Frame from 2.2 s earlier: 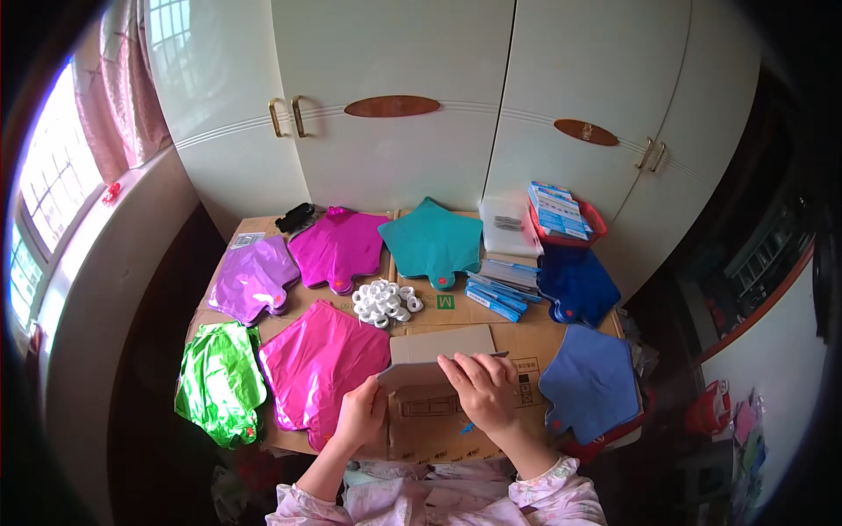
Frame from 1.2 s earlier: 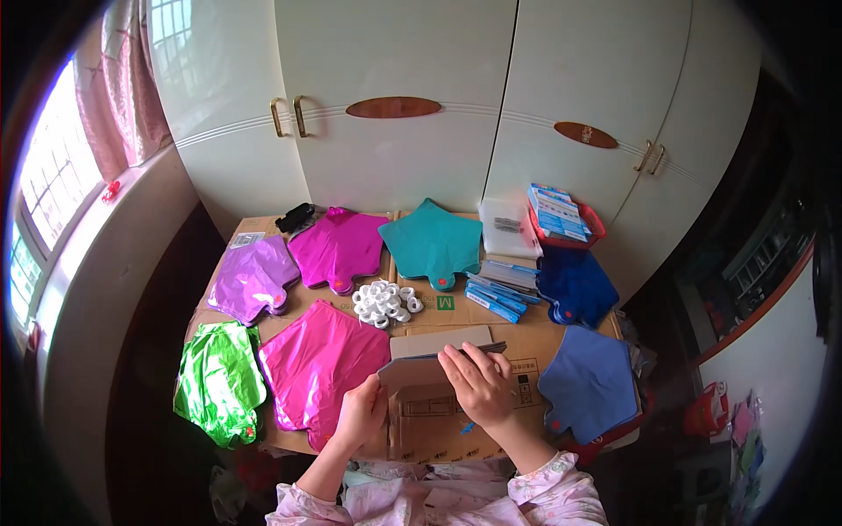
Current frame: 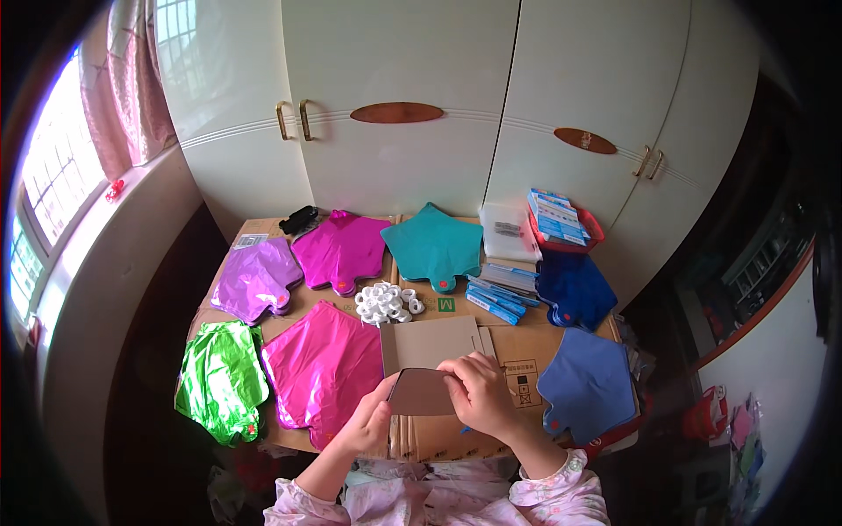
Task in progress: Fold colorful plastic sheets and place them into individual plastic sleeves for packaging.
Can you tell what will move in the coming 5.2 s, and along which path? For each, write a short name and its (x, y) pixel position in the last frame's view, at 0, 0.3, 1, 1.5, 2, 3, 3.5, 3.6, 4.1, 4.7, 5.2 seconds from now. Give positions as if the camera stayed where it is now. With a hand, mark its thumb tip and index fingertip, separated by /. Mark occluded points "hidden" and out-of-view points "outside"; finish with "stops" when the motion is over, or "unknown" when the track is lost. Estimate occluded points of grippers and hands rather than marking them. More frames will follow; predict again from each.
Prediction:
first bunch of grey-backed blue cards: (432, 391) (431, 392) (425, 396) (445, 423) (447, 421) (472, 429) (490, 400) (490, 402) (474, 350) (510, 320) (513, 314)
left hand: (385, 401)/(407, 372) (404, 398)/(409, 379) (398, 383)/(392, 375) (427, 400)/(424, 381) (410, 406)/(391, 413) (421, 433)/(399, 437) (413, 394)/(445, 383) (419, 394)/(445, 385) (438, 361)/(449, 349) (489, 325)/(488, 323) (497, 318)/(501, 310)
right hand: (447, 377)/(443, 371) (447, 378)/(441, 368) (427, 388)/(426, 381) (436, 381)/(436, 380) (448, 384)/(448, 384) (445, 396)/(452, 392) (485, 364)/(481, 376) (479, 365)/(475, 375) (509, 317)/(512, 313) stops

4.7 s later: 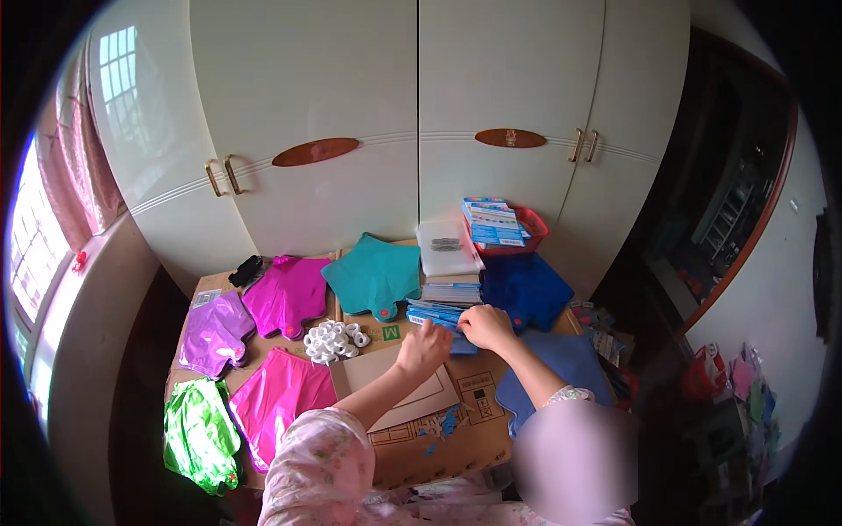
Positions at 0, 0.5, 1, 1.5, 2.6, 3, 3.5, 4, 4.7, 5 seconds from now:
first bunch of grey-backed blue cards: (455, 338) (458, 332) (435, 343) stops
second bunch of grey-backed blue cards: (379, 373) (379, 373) (389, 379) (357, 382) (375, 423) (371, 436) (398, 459) (416, 473) (408, 360) (432, 349)
left hand: (441, 345)/(439, 343) (448, 336)/(450, 328) (349, 361)/(330, 360) (338, 385)/(328, 380) (364, 403)/(364, 389) (374, 409)/(364, 410) (373, 446)/(345, 453) (372, 445)/(395, 439) (397, 382)/(411, 366) (415, 364)/(420, 344)
right hand: (463, 325)/(463, 327) (465, 328)/(464, 329) (431, 374)/(432, 365) (388, 362)/(382, 337) (388, 377)/(373, 376) (376, 398)/(378, 394) (398, 413)/(398, 412) (383, 421)/(379, 424) (443, 331)/(451, 327) (443, 330)/(451, 326)

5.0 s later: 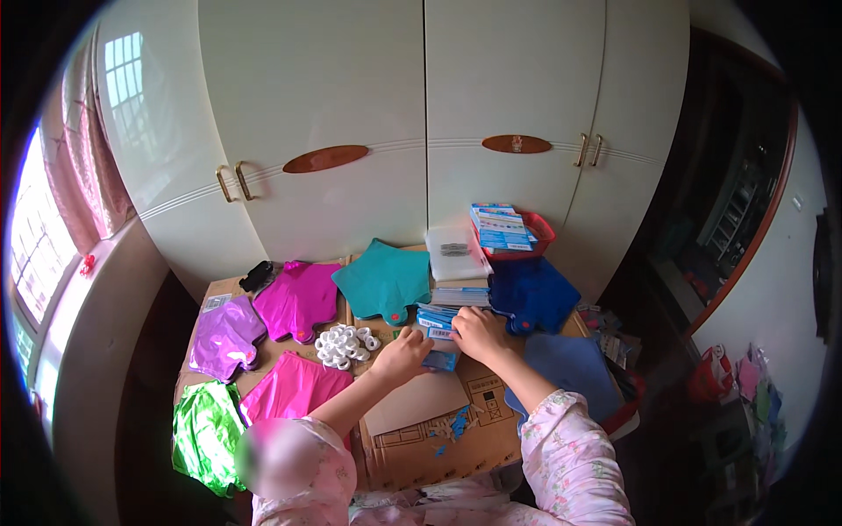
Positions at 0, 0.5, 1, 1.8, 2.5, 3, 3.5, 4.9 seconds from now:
third bunch of grey-backed blue cards: (418, 401) (418, 401) (418, 401) (407, 383) (402, 387) (401, 386) (397, 390) (405, 433)
left hand: (424, 367)/(430, 347) (428, 339)/(426, 334) (434, 345)/(433, 324) (382, 394)/(377, 378) (372, 391)/(371, 372) (371, 391)/(369, 376) (368, 390)/(366, 368) (371, 440)/(378, 433)
right hand: (452, 334)/(460, 330) (456, 331)/(457, 329) (456, 330)/(456, 331) (449, 372)/(457, 337) (446, 387)/(454, 353) (444, 386)/(452, 351) (439, 383)/(440, 360) (460, 417)/(463, 406)

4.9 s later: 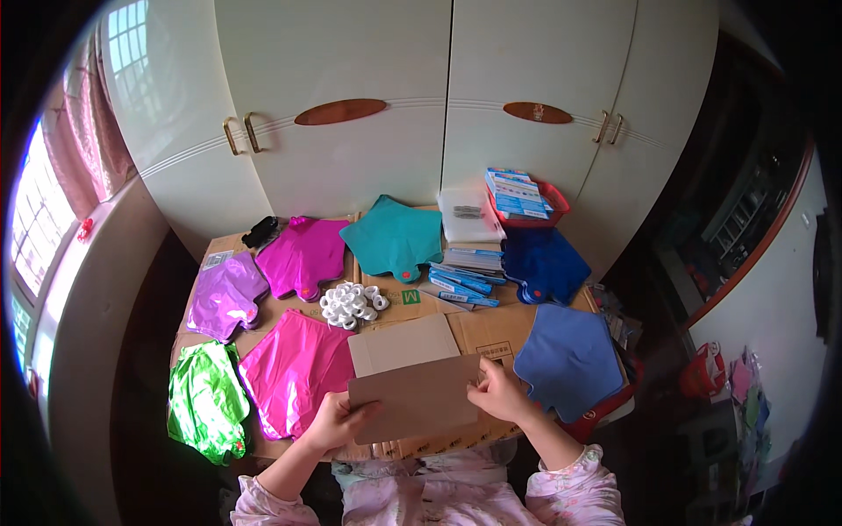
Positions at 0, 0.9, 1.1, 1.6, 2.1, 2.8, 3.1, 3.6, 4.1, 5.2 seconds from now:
third bunch of grey-backed blue cards: (416, 398) (425, 403) (423, 399) (404, 397) (405, 405) (427, 416) (421, 429) (427, 441) (439, 442) (436, 448)
left hand: (376, 406)/(384, 398) (387, 417)/(392, 410) (383, 415)/(389, 409) (367, 413)/(373, 410) (365, 414)/(371, 404) (370, 402)/(373, 370) (375, 409)/(383, 400) (416, 436)/(421, 427) (408, 447)/(389, 450) (419, 445)/(404, 447)
right hand: (468, 384)/(472, 373) (482, 380)/(479, 371) (479, 384)/(464, 371) (481, 381)/(468, 368) (440, 412)/(421, 391) (451, 422)/(445, 397) (448, 434)/(438, 408) (421, 432)/(426, 420) (441, 415)/(446, 412) (432, 433)/(429, 427)

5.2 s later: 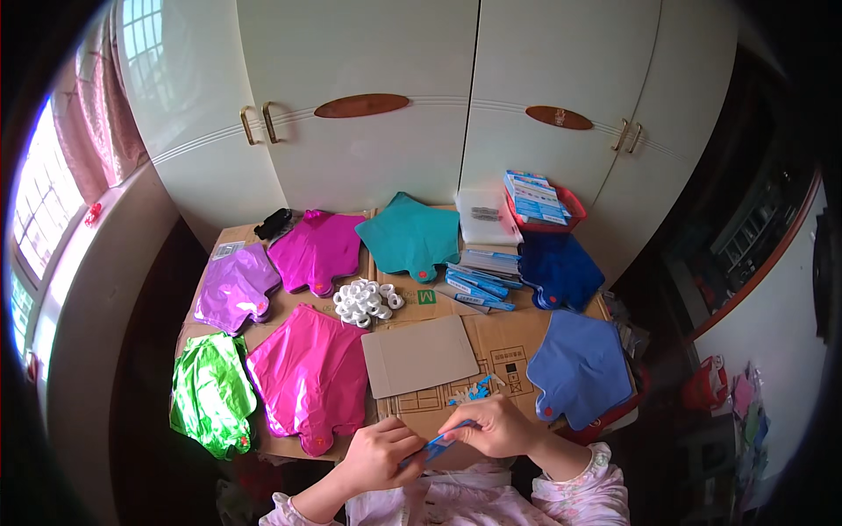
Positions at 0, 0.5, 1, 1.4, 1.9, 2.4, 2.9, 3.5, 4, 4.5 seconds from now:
third bunch of grey-backed blue cards: (450, 452) (464, 449) (455, 388) (439, 340) (457, 320) (472, 306) (468, 300) (461, 301) stops
fourth bunch of grey-backed blue cards: (420, 356) (420, 356) (420, 356) (420, 356) (420, 356) (420, 356) (420, 356) (439, 361) (441, 358) (431, 370)
left hand: (433, 448)/(417, 450) (416, 443)/(421, 425) (401, 402)/(418, 388) (415, 361)/(426, 343) (433, 339)/(439, 323) (450, 304)/(450, 301) (444, 309)/(445, 296) (395, 366)/(384, 329) (381, 351)/(379, 328) (381, 378)/(390, 367)
right hand: (446, 437)/(444, 430) (438, 415)/(437, 413) (441, 331)/(445, 325) (475, 305)/(478, 304) (479, 297)/(482, 297) (477, 302)/(477, 301) (480, 308)/(482, 300) (462, 352)/(468, 328) (466, 351)/(461, 333) (473, 359)/(464, 349)

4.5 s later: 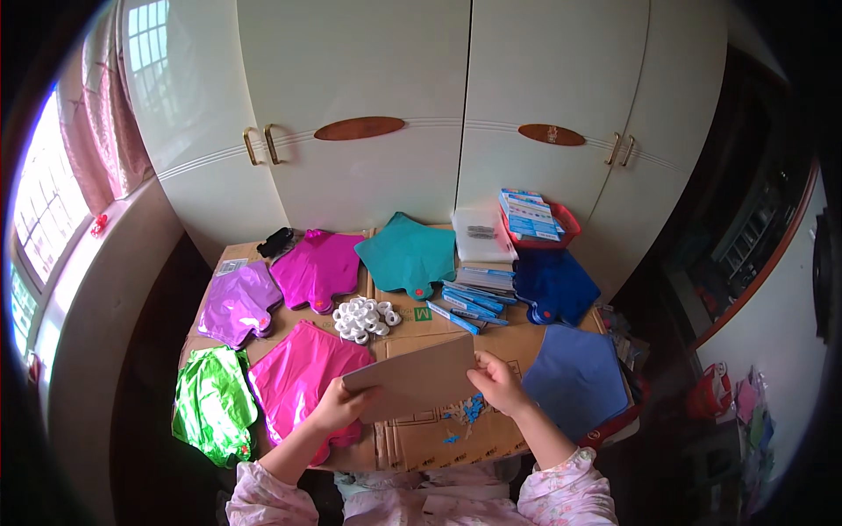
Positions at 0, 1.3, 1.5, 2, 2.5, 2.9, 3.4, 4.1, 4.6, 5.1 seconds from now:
fourth bunch of grey-backed blue cards: (412, 377) (421, 407) (417, 407) (397, 387) (368, 400) (386, 420) (363, 431) (376, 393) (381, 400) (389, 387)
left hand: (377, 391)/(386, 381) (377, 427)/(383, 416) (375, 426)/(381, 417) (373, 410)/(383, 403) (369, 416)/(374, 404) (376, 424)/(384, 412) (381, 411)/(374, 385) (362, 401)/(368, 387) (357, 406)/(359, 391) (357, 397)/(357, 382)
right hand: (467, 373)/(458, 364) (487, 402)/(473, 388) (479, 398)/(468, 388) (458, 388)/(453, 360) (463, 389)/(462, 373) (454, 429)/(446, 412) (427, 467)/(417, 438) (453, 396)/(473, 354) (460, 405)/(474, 366) (455, 399)/(467, 362)

